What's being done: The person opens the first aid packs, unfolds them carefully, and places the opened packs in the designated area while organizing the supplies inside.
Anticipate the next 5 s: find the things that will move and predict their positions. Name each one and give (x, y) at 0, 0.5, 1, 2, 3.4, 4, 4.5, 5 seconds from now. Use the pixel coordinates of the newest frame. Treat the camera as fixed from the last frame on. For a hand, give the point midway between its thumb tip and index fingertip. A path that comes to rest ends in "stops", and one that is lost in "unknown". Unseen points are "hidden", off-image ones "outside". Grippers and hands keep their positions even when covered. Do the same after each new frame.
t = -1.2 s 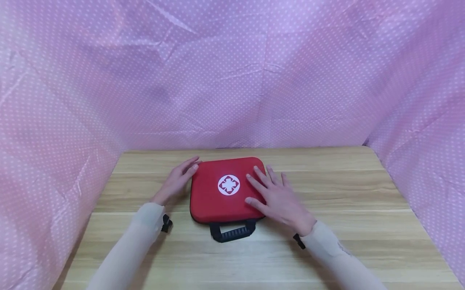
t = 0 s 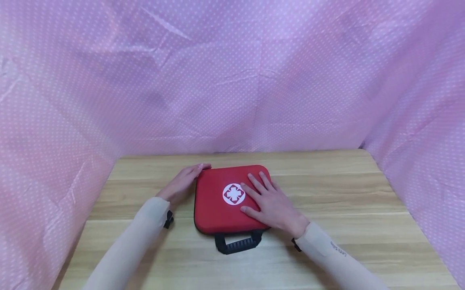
red zippered first aid case: (235, 201) (235, 201) (234, 200) (234, 200) (235, 200) (236, 200) (251, 193) (253, 192)
left hand: (204, 167) (204, 167) (203, 168) (203, 171) (189, 187) (189, 199) (208, 210) (214, 216)

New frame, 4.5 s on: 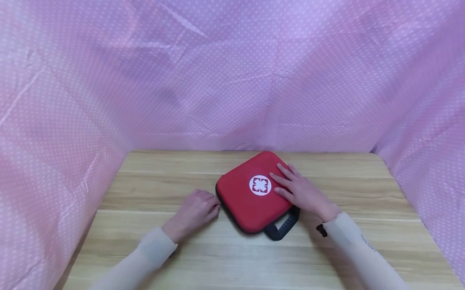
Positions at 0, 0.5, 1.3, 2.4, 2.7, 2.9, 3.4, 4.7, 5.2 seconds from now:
red zippered first aid case: (259, 192) (262, 191) (262, 192) (262, 187) (263, 187) (264, 186) (264, 186) (270, 192) (273, 196)
left hand: (217, 208) (222, 214) (233, 228) (217, 210) (217, 202) (217, 203) (225, 217) (226, 200) (229, 188)

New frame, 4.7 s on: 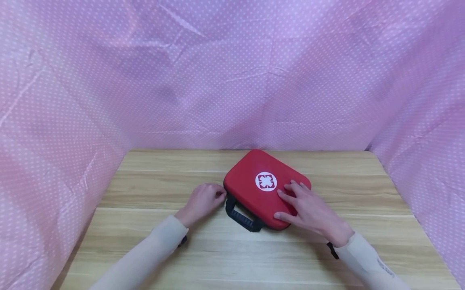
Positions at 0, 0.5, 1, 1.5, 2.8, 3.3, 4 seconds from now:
red zippered first aid case: (266, 188) (269, 192) (270, 198) stops
left hand: (223, 196) (226, 185) (231, 179) (231, 179) (227, 198) (227, 214) (233, 235)
right hand: (277, 208) (277, 217) (277, 230) (265, 201) unknown

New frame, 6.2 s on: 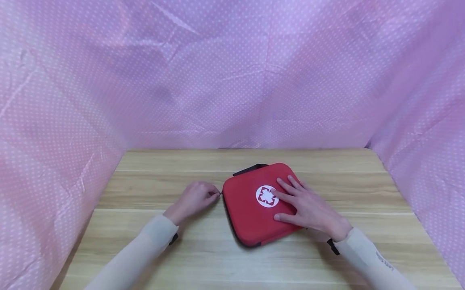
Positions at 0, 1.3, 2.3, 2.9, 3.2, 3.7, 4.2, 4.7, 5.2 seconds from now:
red zippered first aid case: (267, 202) (266, 203) (266, 192) stops
left hand: (217, 197) (228, 236) (219, 204) (218, 205) (221, 214) (232, 220) (223, 212) (222, 185) (238, 181)

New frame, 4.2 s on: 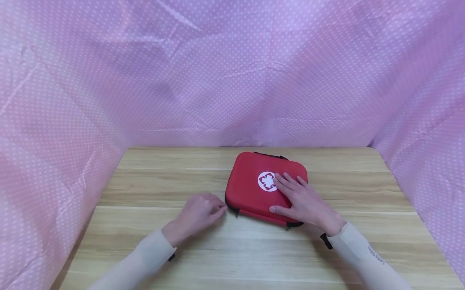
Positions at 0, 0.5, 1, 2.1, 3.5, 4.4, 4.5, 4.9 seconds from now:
left hand: (224, 211) (224, 183) (239, 179) (228, 211) (233, 178) (231, 166) (229, 168) (222, 180)

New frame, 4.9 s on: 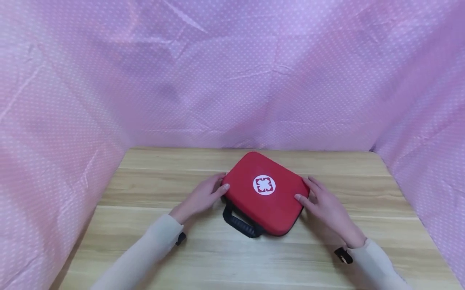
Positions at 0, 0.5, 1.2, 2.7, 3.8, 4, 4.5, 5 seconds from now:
red zippered first aid case: (264, 193) (264, 194) (266, 196) (266, 196) (268, 193) (268, 189) (268, 183) (267, 178)
left hand: (225, 181) (224, 200) (225, 214) (226, 211) (221, 169) (223, 160) (227, 150) (228, 178)
right hand: (299, 188) (300, 179) (298, 174) (303, 200) (319, 165) (320, 158) (316, 145) (313, 138)

